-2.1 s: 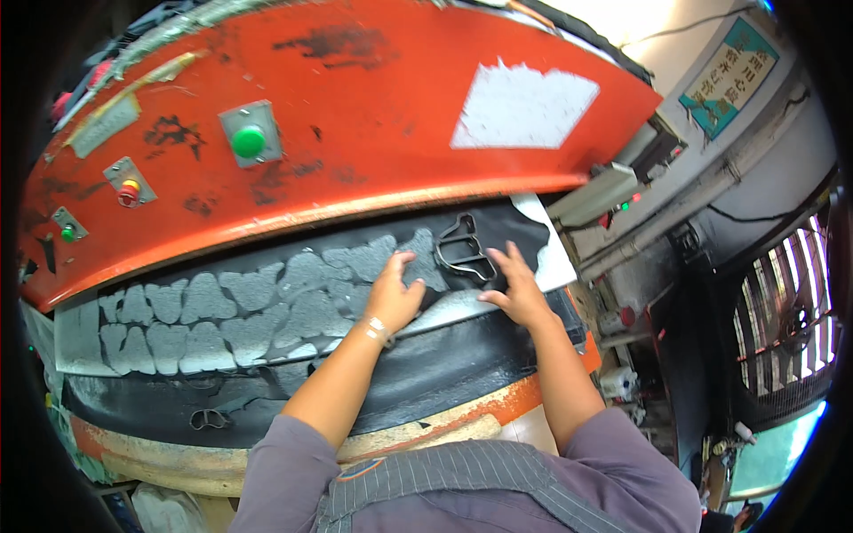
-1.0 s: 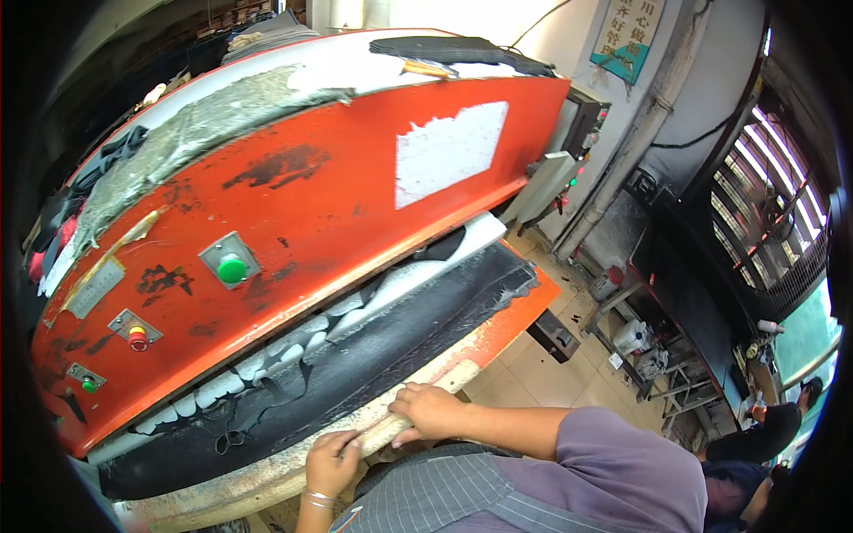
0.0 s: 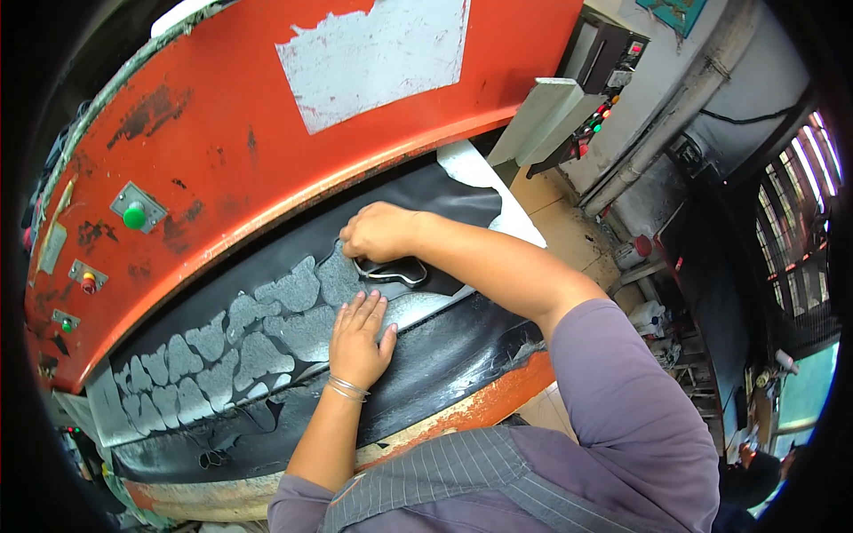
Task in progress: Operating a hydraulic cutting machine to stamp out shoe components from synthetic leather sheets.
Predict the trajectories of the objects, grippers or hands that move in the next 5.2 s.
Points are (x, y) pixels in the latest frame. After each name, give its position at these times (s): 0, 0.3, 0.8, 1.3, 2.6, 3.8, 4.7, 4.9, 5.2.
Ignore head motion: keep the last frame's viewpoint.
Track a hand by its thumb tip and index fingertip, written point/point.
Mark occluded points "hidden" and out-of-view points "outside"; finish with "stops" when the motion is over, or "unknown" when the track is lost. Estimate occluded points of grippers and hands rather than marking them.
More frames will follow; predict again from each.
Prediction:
large steel cutting die: (391, 266) (431, 233) (443, 252) (445, 252) (345, 253) (422, 215) (458, 365) (475, 250) (465, 227)
stack of cut black leather pieces: hidden hidden hidden hidden hidden hidden (395, 388) (350, 385) (447, 382)
left hand: (390, 328)/(383, 300) (394, 322)/(384, 297) (396, 258)/(386, 225) (403, 261)/(395, 224) (84, 391)/(75, 386) (369, 395)/(365, 401) (373, 374)/(392, 372) (305, 393)/(327, 393) (449, 359)/(425, 363)
right hand: (364, 254)/(358, 253) (452, 206)/(449, 203) (454, 289)/(465, 229) (453, 299)/(460, 251) (133, 308)/(127, 282) (404, 247)/(421, 211) (437, 385)/(424, 345) (454, 266)/(449, 236) (457, 237)/(455, 210)

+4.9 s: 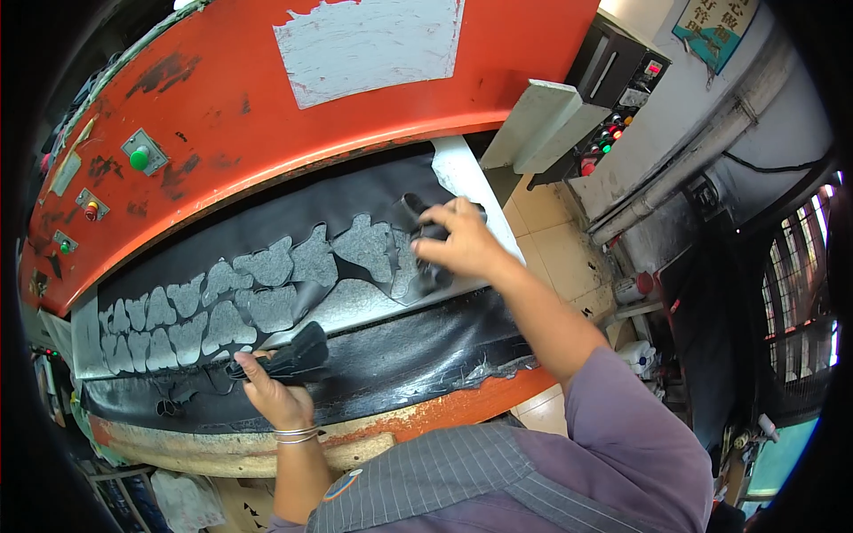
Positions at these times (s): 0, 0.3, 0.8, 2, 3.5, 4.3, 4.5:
large steel cutting die: (429, 243) (434, 220) (440, 219) (403, 192) (403, 192) (401, 406) (375, 426)
stack of cut black leather pieces: (291, 357) (382, 373) (450, 301) (162, 310) (239, 423) (367, 414) (345, 445)
left hand: (245, 354)/(268, 360) (391, 352)/(365, 350) (459, 301)/(441, 286) (138, 306)/(146, 306) (240, 395)/(243, 402) (372, 368)/(386, 349) (341, 391)/(363, 378)
right hand: (417, 258)/(420, 228) (431, 231)/(435, 204) (468, 258)/(459, 213) (379, 284)/(382, 233) (328, 350)/(334, 325) (416, 417)/(405, 376) (392, 437)/(376, 396)

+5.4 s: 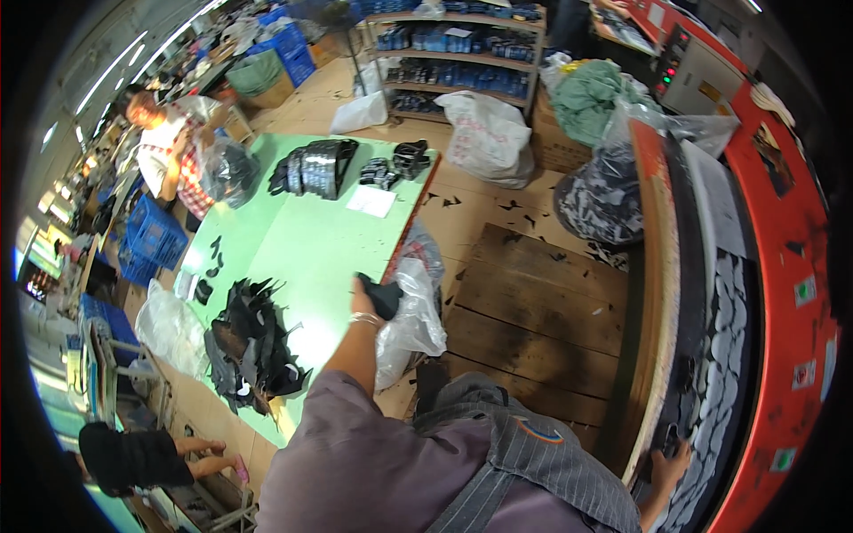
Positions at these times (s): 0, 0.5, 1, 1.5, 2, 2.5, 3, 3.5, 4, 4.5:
large steel cutting die: (665, 446) (665, 446) (665, 446) (665, 446) (665, 446) (665, 446) (665, 446) (665, 446) (664, 404) (684, 407)
black synthetic leather sheet: (726, 380) (726, 380) (726, 380) (719, 355) (708, 368) (712, 373) (710, 385) (697, 367) stops
stack of cut black leather pieces: (381, 294) (278, 254) (278, 254) hidden hidden hidden hidden hidden hidden hidden
left hand: (352, 276)/(373, 275) (391, 268)/(387, 279) (572, 190)/(568, 195) (721, 212)/(714, 205) (737, 230)/(731, 222) (719, 219)/(713, 211) (722, 203)/(714, 195) (686, 157)/(685, 147) (671, 235)/(685, 222) (707, 211)/(710, 212)
right hand: (658, 454)/(678, 441) (711, 446)/(717, 446) (697, 482)/(698, 499) (683, 464)/(683, 478) (686, 458)/(679, 467) (664, 463)/(654, 473) (666, 443)/(658, 451) (644, 483)/(643, 503) (653, 403)/(675, 409) (667, 408)/(683, 420)

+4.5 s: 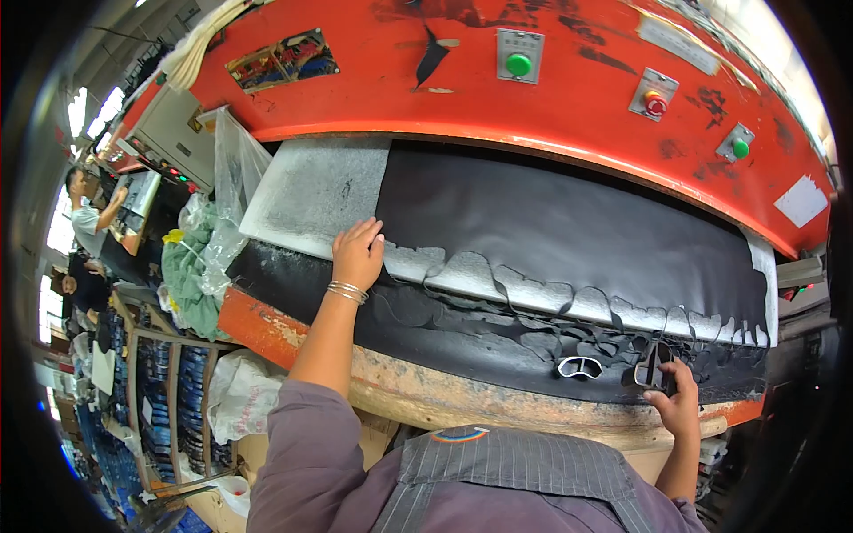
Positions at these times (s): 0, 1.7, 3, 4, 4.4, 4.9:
large steel cutting die: (653, 369) (399, 203) (407, 206) (385, 220) (385, 220) (393, 202)
sliding press table with white cutting board: (500, 306) (500, 306) (500, 306) (500, 306) (500, 306) (480, 291)
left hand: (378, 238)/(379, 223) (379, 236)/(374, 206) (386, 220)/(382, 189) (587, 133)/(557, 156) (383, 385)/(371, 387) (379, 371)/(367, 377)
right hand: (646, 400)/(664, 369) (430, 201)/(416, 177) (432, 247)/(450, 211) (790, 209)/(796, 239) (762, 233)/(775, 216) (387, 193)/(376, 189)

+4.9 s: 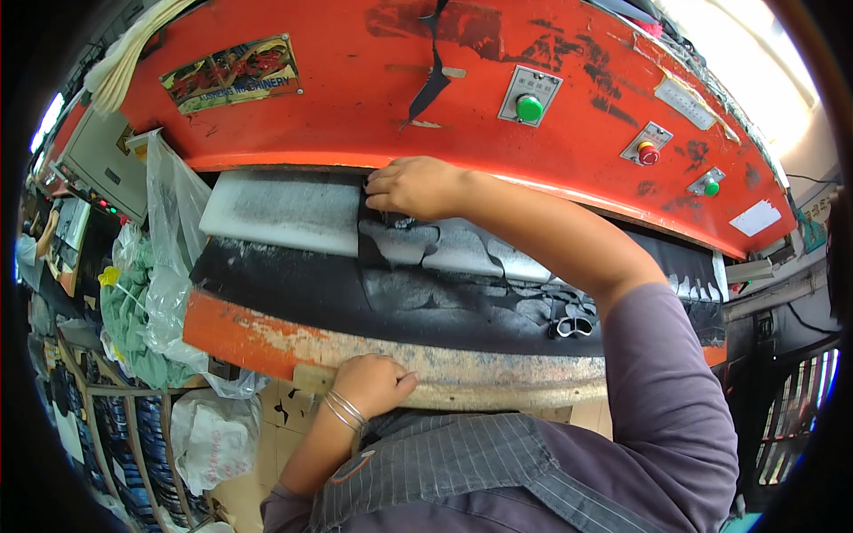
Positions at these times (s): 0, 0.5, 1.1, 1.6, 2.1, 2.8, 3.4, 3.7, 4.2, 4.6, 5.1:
large steel cutting die: (396, 213) (427, 194) (461, 209) (458, 205) (455, 202) (448, 194) (498, 179) (512, 203) (513, 211) (523, 217) (523, 217)
sliding press table with white cutting board: (453, 276) (444, 266) (444, 266) (476, 265) (514, 249) (467, 254) (481, 266) stops
left hand: (407, 373)/(394, 381) (391, 242)/(390, 214) (411, 238)/(410, 202) (404, 235)/(399, 200) (551, 146)/(527, 162) (457, 354)/(446, 360) (453, 233)/(451, 210) (471, 219)/(461, 181) (470, 224)/(462, 187) (467, 211)/(455, 185) (513, 243)/(492, 252)
right hand: (388, 205)/(374, 201) (446, 180)/(445, 175) (475, 238)/(489, 205) (476, 235)/(496, 198) (715, 174)/(729, 181) (457, 189)/(452, 181) (519, 170)/(520, 153) (520, 219)/(543, 190) (504, 242)/(531, 215) (557, 222)/(595, 187) (622, 237)/(639, 216)

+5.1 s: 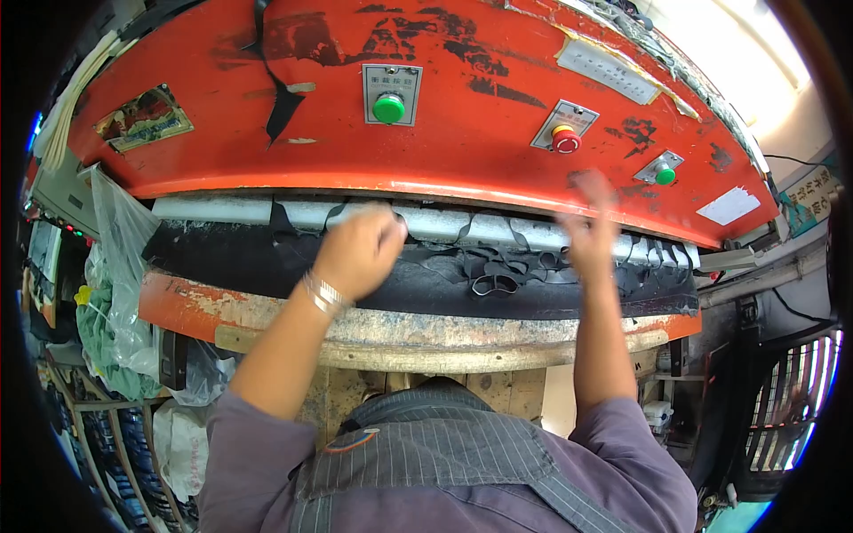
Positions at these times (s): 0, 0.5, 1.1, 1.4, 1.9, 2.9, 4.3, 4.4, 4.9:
large steel cutting die: (423, 202) (423, 202) (446, 193) (481, 205) (479, 206) hidden (530, 228) (527, 232) (536, 233)
sliding press table with white cutting board: (420, 251) (411, 242) (438, 272) stops
left hand: (403, 232)/(382, 242) (393, 353)/(384, 349) (396, 265)/(395, 255) (444, 233)/(441, 195) (449, 231)/(438, 198) (428, 188)/(411, 203) (477, 267)/(467, 229) (486, 252)/(475, 212) (490, 248)/(478, 208)
right hand: (555, 222)/(580, 197) (432, 333)/(431, 319) (461, 175)/(459, 170) (503, 209)/(509, 198) (498, 241)/(510, 210) (594, 195)/(614, 175) (548, 222)/(554, 206) (538, 234)/(555, 210) (526, 262)/(549, 225)

